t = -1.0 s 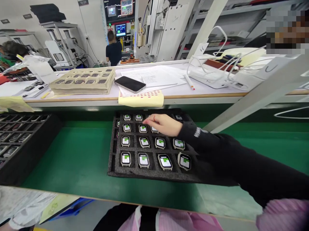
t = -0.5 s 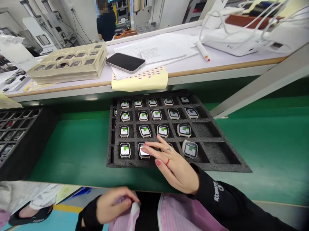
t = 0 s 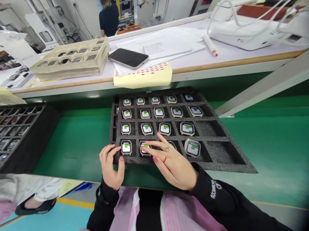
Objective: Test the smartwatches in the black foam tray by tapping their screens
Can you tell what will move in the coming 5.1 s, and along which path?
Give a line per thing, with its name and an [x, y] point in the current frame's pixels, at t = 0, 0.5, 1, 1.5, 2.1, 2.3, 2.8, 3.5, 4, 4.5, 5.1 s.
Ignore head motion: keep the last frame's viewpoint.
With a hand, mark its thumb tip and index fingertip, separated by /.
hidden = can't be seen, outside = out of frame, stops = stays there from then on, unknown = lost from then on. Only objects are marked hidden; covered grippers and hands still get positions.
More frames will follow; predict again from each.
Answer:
left hand: [120, 157]/[120, 149] [122, 159]/[121, 147] [122, 155]/[116, 143] [122, 154]/[116, 142] [122, 155]/[115, 143] [121, 157]/[114, 146] [120, 158]/[114, 148] stops
right hand: [155, 157]/[140, 148] [180, 157]/[163, 145] [186, 156]/[169, 147] [235, 159]/[209, 144] [230, 151]/[209, 139] [213, 145]/[198, 135] [191, 150]/[184, 136] [225, 166]/[208, 150] [221, 167]/[205, 153] [225, 164]/[207, 150] [226, 164]/[200, 150]

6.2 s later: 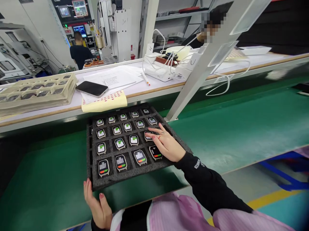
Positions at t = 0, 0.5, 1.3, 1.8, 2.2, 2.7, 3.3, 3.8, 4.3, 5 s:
silver smartwatch with yellow battery: [149, 136] [149, 136] [149, 136] [149, 136] [149, 136] [149, 136] [150, 132] [152, 128] [163, 124] [169, 134]
left hand: [101, 191]/[89, 183] [100, 192]/[88, 183] [101, 191]/[90, 183] [102, 190]/[91, 182] [102, 191]/[91, 182] [116, 154]/[118, 144] [151, 138]/[149, 132] [156, 133]/[152, 121] [167, 133]/[159, 120] [164, 145]/[172, 127]
right hand: [153, 136]/[143, 137] [159, 130]/[154, 137] [158, 131]/[150, 133] [159, 135]/[146, 135] [162, 133]/[150, 133] [163, 130]/[151, 132] [167, 127]/[156, 130] [172, 125]/[163, 122] [172, 127]/[163, 124] [175, 140]/[168, 135]

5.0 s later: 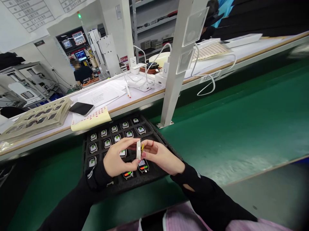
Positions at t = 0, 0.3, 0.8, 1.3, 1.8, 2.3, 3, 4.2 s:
silver smartwatch with yellow battery: [139, 150] [139, 152] [139, 155] [141, 163] [139, 166] [137, 163] [136, 163] [138, 155]
left hand: [137, 160]/[142, 141] [139, 164]/[143, 143] [139, 168]/[142, 146] [143, 179]/[146, 150] [145, 182]/[146, 153] [143, 178]/[144, 151] [142, 177]/[140, 149] [138, 161]/[138, 140]
right hand: [140, 156]/[142, 149] [143, 152]/[145, 151] [147, 154]/[147, 153] [153, 164]/[155, 163] [150, 169]/[154, 167] [146, 171]/[151, 170] [145, 164]/[145, 162] [156, 153]/[130, 146]

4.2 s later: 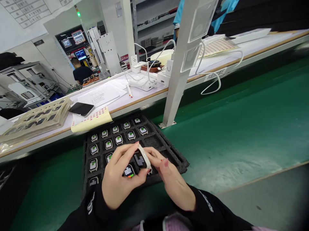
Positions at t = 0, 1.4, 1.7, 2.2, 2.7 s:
silver smartwatch with yellow battery: [142, 159] [143, 153] [134, 141] [140, 148] [141, 169]
left hand: [141, 164]/[141, 143] [144, 158]/[144, 141] [138, 147]/[136, 134] [143, 153]/[140, 139] [103, 186]/[106, 171]
right hand: [162, 157]/[133, 149] [152, 145]/[139, 146] [162, 140]/[152, 131] [184, 141]/[176, 132] [217, 162]/[209, 152]

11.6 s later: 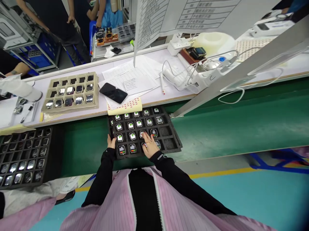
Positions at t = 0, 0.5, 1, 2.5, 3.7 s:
left hand: [114, 137]/[108, 134] [115, 139]/[108, 135] [116, 139]/[108, 136] [112, 141]/[108, 138] [125, 189]/[127, 190]
right hand: [144, 145]/[143, 131] [146, 141]/[143, 129] [134, 146]/[130, 136] [148, 141]/[146, 131] unknown

